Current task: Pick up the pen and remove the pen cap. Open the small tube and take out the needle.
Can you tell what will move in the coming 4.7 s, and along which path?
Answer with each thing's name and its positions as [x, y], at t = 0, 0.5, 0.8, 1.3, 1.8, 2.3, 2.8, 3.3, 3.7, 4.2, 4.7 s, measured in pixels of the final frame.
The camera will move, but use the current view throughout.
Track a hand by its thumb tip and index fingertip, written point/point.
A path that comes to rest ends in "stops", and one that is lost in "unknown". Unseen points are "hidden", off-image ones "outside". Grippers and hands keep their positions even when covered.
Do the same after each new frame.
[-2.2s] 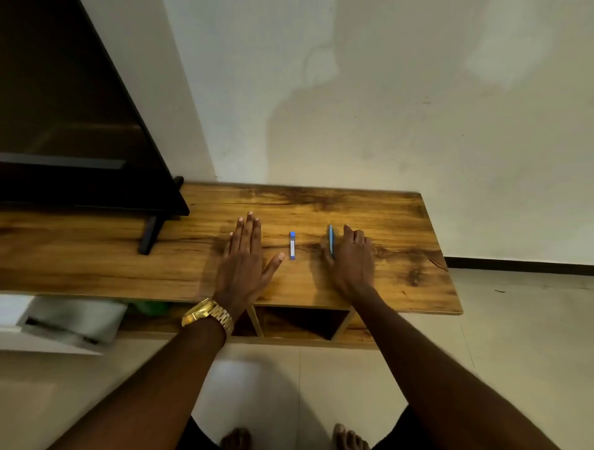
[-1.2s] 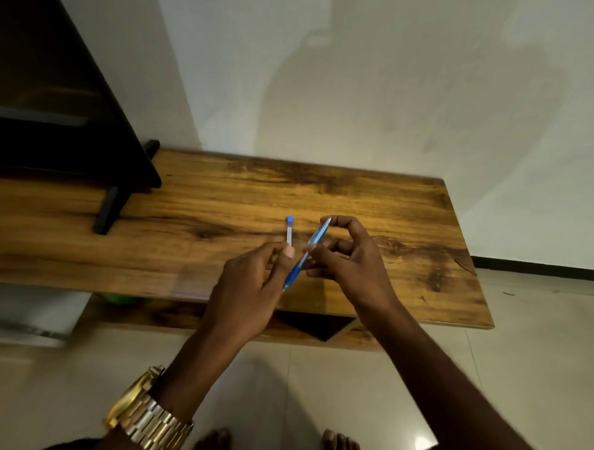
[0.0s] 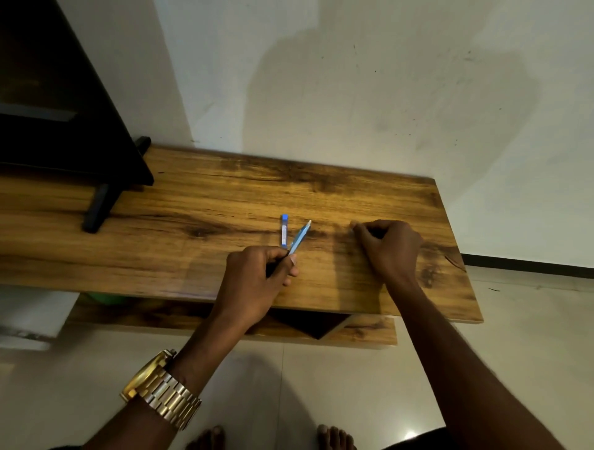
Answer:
blue mechanical pencil: [291, 251] [301, 252] [303, 258] [288, 251] [256, 249] [254, 249] [245, 247] stops
small lead refill tube: [284, 233] [284, 233] [284, 233] [284, 233] [284, 233] [284, 233] [274, 228] [305, 240] [278, 250] [313, 263] [295, 268]
blue tube cap: [284, 218] [284, 218] [284, 218] [284, 218] [284, 218] [284, 218] [273, 219] [303, 231] [296, 231] [311, 246] [347, 239]
tiny white pencil eraser: [309, 222] [321, 222] [324, 230] [346, 234] [366, 238] stops
left hand: [294, 253]/[298, 255] [302, 256]/[307, 255] [305, 261]/[309, 261] [289, 253]/[289, 247] [261, 249]/[253, 246] [262, 248]/[251, 244] [288, 268]/[284, 273] [289, 256]/[291, 256] [295, 244]/[294, 239] [304, 258]/[304, 254] [305, 254]/[304, 252]
right hand: [358, 218]/[360, 222] [326, 225]/[322, 231] [326, 233]/[325, 233] [370, 219]/[370, 221] [392, 211]/[389, 221] [340, 226]/[339, 224] [291, 239]/[291, 237] [315, 241]/[315, 235] [298, 258]/[303, 247] [313, 247]/[311, 247] [376, 221]/[376, 221]

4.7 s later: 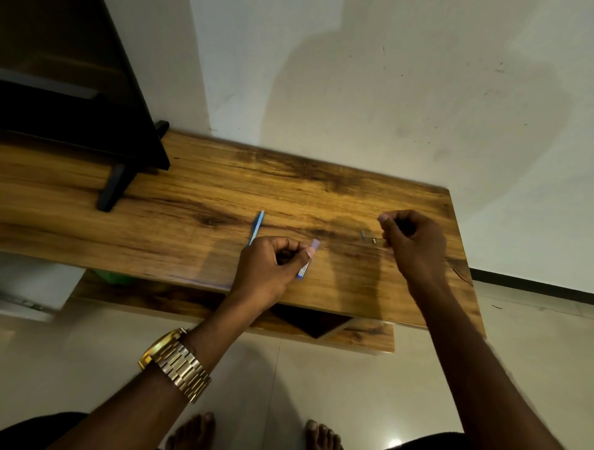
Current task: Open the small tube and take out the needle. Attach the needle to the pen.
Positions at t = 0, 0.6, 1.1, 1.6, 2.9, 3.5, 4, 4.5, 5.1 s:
small lead refill tube: [307, 259] [307, 259] [311, 260] [339, 257] hidden hidden hidden hidden [314, 247]
blue tube cap: [348, 237] [384, 233] stops
thin needle-like pencil lead: hidden hidden hidden hidden [365, 243] [355, 247] [327, 213] [329, 228] [348, 219]
left hand: [309, 248]/[308, 246] [311, 246]/[311, 246] [317, 242]/[315, 250] [338, 245]/[333, 254] [354, 247]/[350, 240] [348, 256]/[344, 251] [319, 226]/[312, 224] [319, 229]/[308, 227] [265, 230]/[256, 225]
right hand: [383, 221]/[383, 222] [414, 212]/[403, 214] [380, 202]/[313, 185] [393, 221]/[329, 197] [429, 213]/[366, 190] [407, 205]/[343, 190] [338, 216]/[333, 218] [338, 221]/[334, 222] [355, 216]/[352, 221]

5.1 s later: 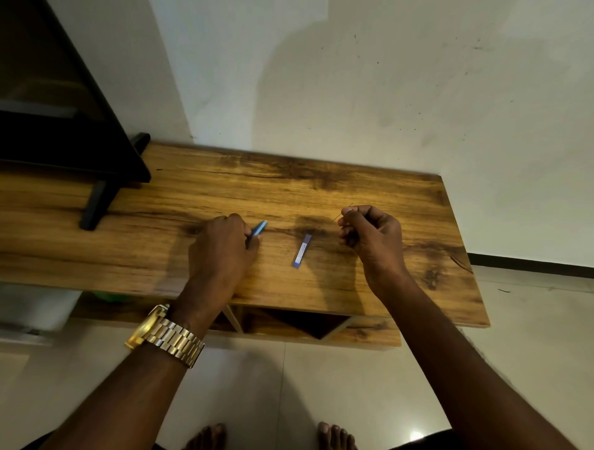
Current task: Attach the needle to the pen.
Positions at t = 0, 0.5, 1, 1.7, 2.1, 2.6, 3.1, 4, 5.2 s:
blue mechanical pencil: [251, 237] [301, 224] [292, 225] [304, 226] [304, 221] [304, 218] [279, 196] [277, 206] [297, 227]
tiny white pencil eraser: [365, 231] [365, 231] [365, 231] [365, 231] [365, 231] [365, 231] [365, 231] hidden [331, 222]
thin needle-like pencil lead: [340, 216] [345, 206] [330, 208] [334, 204] [334, 204] hidden hidden hidden hidden
left hand: [257, 234]/[247, 229] [307, 226]/[303, 218] [299, 231]/[295, 220] [304, 230]/[298, 219] [307, 226]/[302, 216] [305, 225]/[300, 217] [284, 202]/[274, 191] [292, 213]/[288, 199] [297, 235]/[300, 219]
right hand: [346, 213]/[344, 217] [353, 202]/[350, 204] [340, 205]/[336, 204] [340, 206]/[339, 203] [341, 208]/[341, 206] [327, 211]/[323, 206] [402, 203]/[401, 198] [349, 200]/[347, 194] [335, 227]/[333, 222]

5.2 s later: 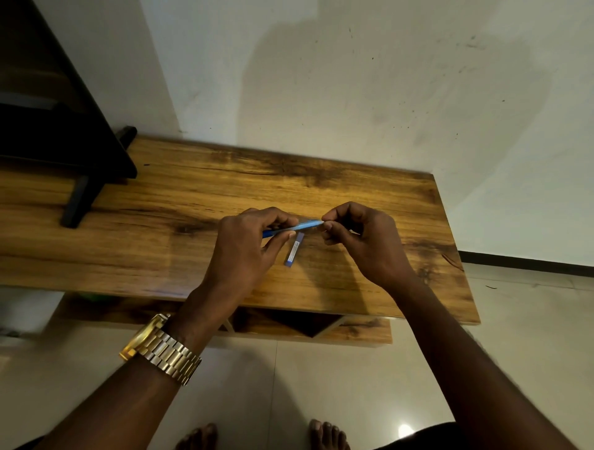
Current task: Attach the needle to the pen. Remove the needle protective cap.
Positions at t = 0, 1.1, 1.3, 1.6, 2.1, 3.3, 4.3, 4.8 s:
blue mechanical pencil: [291, 228] [283, 216] [278, 229] [284, 208] [285, 222] [295, 224] [327, 237] [327, 237]
tiny white pencil eraser: [324, 222] [312, 197] [308, 209] [315, 191] [316, 206] hidden hidden hidden
left hand: [290, 234]/[292, 218] [286, 219]/[285, 203] [282, 231]/[282, 214] [287, 213]/[287, 196] [287, 226]/[288, 208] [297, 231]/[291, 218] [290, 258]/[282, 250] [294, 253]/[288, 246]
right hand: [328, 226]/[326, 221] [355, 225]/[355, 215] [342, 241]/[333, 231] [340, 205]/[338, 195] [327, 209]/[323, 199] [312, 216]/[305, 216] [347, 201]/[351, 204] [369, 226]/[369, 225]

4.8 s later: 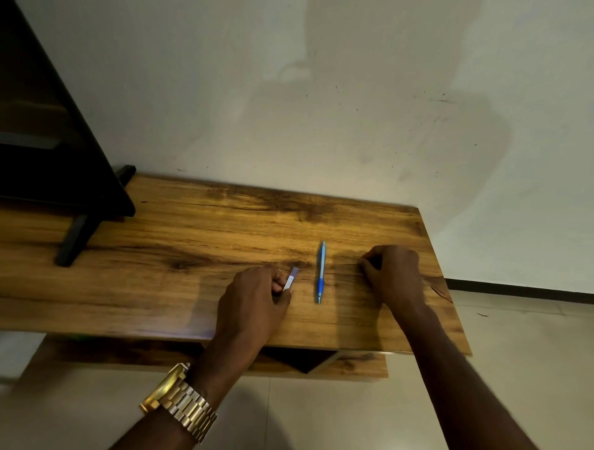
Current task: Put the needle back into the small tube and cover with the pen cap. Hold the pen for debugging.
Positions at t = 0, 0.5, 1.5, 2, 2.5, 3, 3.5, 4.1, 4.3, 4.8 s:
blue mechanical pencil: [321, 272] [321, 272] [321, 272] [321, 272] [321, 272] [320, 271] [333, 251] [413, 216] [427, 216] [375, 229]
small lead refill tube: [290, 281] [289, 284] [295, 254] [297, 259] [293, 266] [264, 265] [270, 266] [264, 272] stops
blue tube cap: hidden hidden [317, 238] [317, 247] [309, 256] [272, 254] stops
translucent pencil end cap: [324, 245] [324, 245] [324, 245] [324, 245] [324, 245] [322, 244] [346, 221] [458, 185] [474, 185] [414, 197]
left hand: [290, 288]/[285, 280] [286, 288]/[284, 280] [287, 262]/[288, 253] [287, 266]/[290, 257] [283, 271]/[285, 262] [265, 269]/[264, 266] [271, 263]/[263, 270] [269, 293]/[234, 247] [289, 310]/[242, 244] [280, 307]/[237, 243]
right hand: [362, 259]/[362, 258] [357, 261]/[357, 253] [320, 244]/[320, 235] [321, 252]/[319, 246] [311, 262]/[309, 258] [309, 264]/[328, 246] [334, 242]/[328, 242] [465, 175]/[430, 206] [475, 172]/[446, 220] [409, 180]/[394, 229]

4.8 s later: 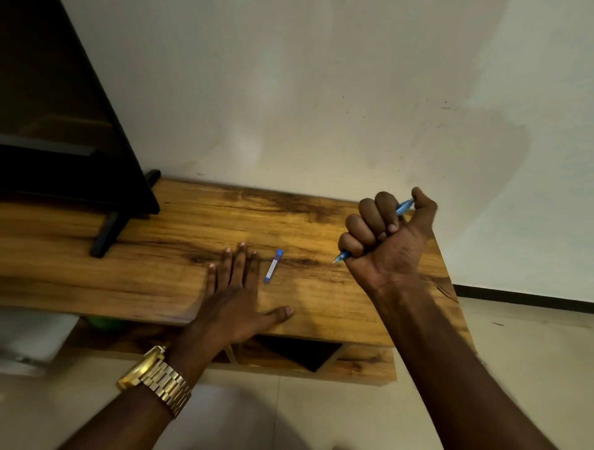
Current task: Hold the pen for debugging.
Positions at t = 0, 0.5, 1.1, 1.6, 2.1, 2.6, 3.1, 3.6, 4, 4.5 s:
blue mechanical pencil: [374, 231] [367, 246] [356, 249] [361, 253] stops
translucent pencil end cap: [410, 202] [398, 218] [381, 219] [389, 222] [388, 225] [392, 222] [385, 226] [388, 222] [387, 222] [392, 220]
right hand: [405, 187]/[391, 231] [399, 198]/[382, 247] [377, 196]/[373, 246] [383, 199]/[377, 250] [386, 199]/[378, 252] [393, 198]/[379, 253] [378, 203]/[375, 253] [387, 201]/[375, 252] [380, 206]/[373, 251] [388, 209]/[377, 251]

